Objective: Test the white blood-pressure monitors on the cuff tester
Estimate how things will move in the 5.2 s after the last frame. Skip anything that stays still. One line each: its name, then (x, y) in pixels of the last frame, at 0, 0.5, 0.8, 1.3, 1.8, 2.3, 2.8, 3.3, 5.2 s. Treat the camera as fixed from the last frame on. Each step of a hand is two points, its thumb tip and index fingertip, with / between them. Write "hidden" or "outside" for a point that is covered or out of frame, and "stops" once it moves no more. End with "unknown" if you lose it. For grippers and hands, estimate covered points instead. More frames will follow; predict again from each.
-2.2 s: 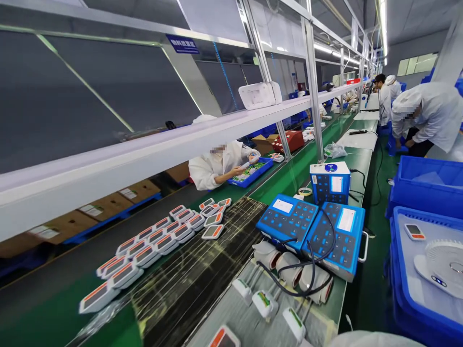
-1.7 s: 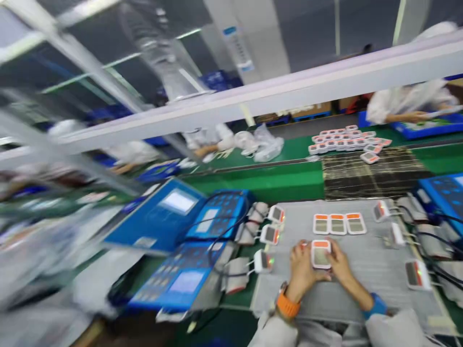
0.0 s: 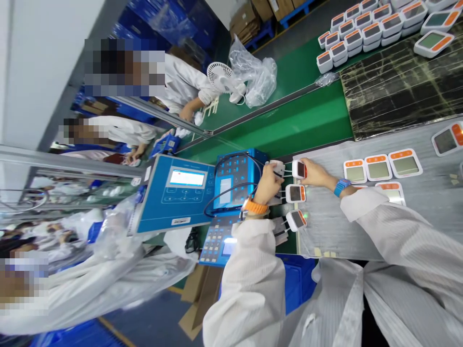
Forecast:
white and orange blood-pressure monitor: (300, 170) (311, 179) (300, 193) (313, 194) (333, 185) (324, 206) (331, 218) (326, 223) hidden
white and orange blood-pressure monitor: (295, 194) (295, 194) (291, 195) (301, 196) (321, 185) (326, 192) (332, 200) (339, 209) hidden
left hand: (282, 180)/(284, 168) (286, 197)/(290, 197) (286, 194)/(290, 194) (299, 193)/(307, 182) (280, 186)/(284, 188) (334, 226)/(319, 185) (344, 227)/(330, 204) (340, 240)/(324, 208) (330, 223)/(331, 216)
right hand: (302, 181)/(298, 162) (307, 191)/(307, 176) (300, 205)/(297, 186) (311, 204)/(307, 183) (330, 192)/(329, 174) (330, 213)/(322, 189) (341, 213)/(343, 202) (344, 208)/(340, 196) unknown

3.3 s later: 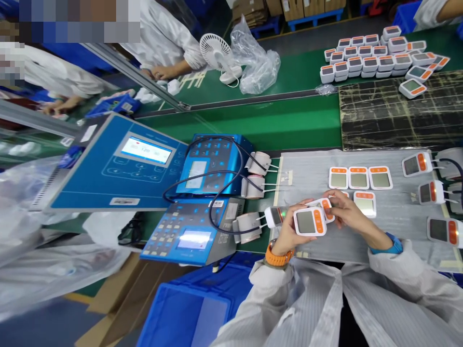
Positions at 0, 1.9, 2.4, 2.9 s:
left hand: (318, 240)/(307, 209) (308, 225)/(310, 218) (271, 232)/(267, 223) (266, 229)/(269, 221)

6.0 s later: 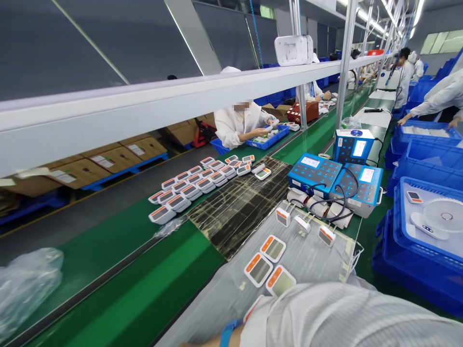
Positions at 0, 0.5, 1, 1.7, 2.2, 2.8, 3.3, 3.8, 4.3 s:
white and orange blood-pressure monitor: (253, 308) (253, 308) (253, 308) (253, 308) (253, 308) (262, 322) outside outside outside

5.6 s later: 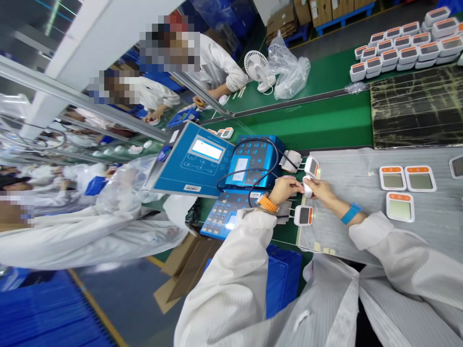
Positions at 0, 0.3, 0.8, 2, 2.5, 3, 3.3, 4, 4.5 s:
white and orange blood-pressure monitor: (392, 177) (392, 177) (392, 177) (392, 177) (392, 177) (392, 177) (392, 177) (351, 187) (304, 210)
white and orange blood-pressure monitor: (303, 216) (303, 216) (303, 216) (435, 119) outside outside outside hidden hidden
left hand: (304, 190)/(302, 190) (303, 197)/(306, 177) (296, 198)/(298, 174) unknown
right hand: (302, 180)/(303, 182) (298, 196)/(305, 182) (330, 211)/(323, 205) (427, 119)/(430, 115) unknown

